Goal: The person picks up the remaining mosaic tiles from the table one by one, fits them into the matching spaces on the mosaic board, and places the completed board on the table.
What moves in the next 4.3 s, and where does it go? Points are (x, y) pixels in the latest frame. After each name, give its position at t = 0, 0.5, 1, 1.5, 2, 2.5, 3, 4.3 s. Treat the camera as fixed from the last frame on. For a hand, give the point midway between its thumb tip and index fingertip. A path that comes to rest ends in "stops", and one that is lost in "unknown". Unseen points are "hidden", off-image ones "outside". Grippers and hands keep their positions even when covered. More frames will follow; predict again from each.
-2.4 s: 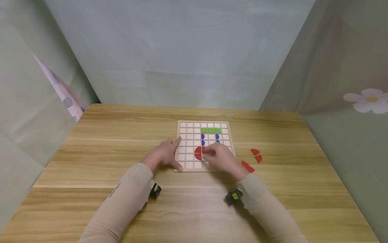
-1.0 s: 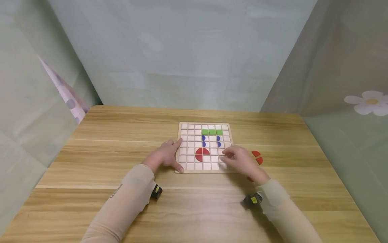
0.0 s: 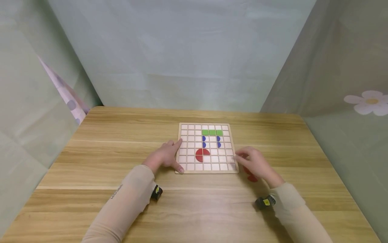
red quarter-circle tile: (246, 169) (246, 169) (246, 169) (245, 166) (245, 166) (245, 165) (245, 163) (239, 157)
right hand: (229, 157) (234, 157) (237, 160) (238, 167) (239, 170) (240, 168) (239, 166) (232, 157)

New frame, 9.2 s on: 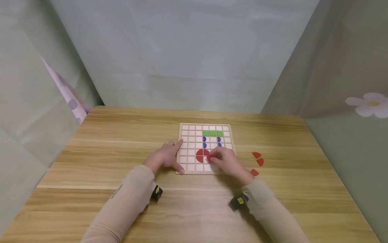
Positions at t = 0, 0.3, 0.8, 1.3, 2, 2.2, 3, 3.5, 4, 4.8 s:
right hand: (202, 158) (202, 158) (201, 159) (200, 160) (200, 160) (201, 158) (203, 157) (203, 157) (207, 157) (216, 158)

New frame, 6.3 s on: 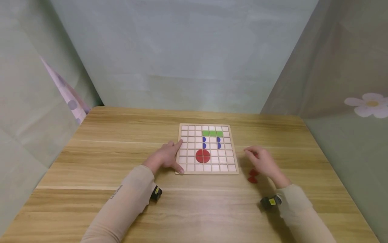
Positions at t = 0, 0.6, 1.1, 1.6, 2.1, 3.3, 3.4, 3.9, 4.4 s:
red quarter-circle tile: (256, 155) (256, 155) (255, 155) (255, 154) (253, 154) (243, 152) (242, 152) (236, 151) (233, 151)
right hand: (239, 152) (249, 150) (250, 155) (250, 156) (248, 155) (236, 151) (235, 152) (230, 151) (226, 151)

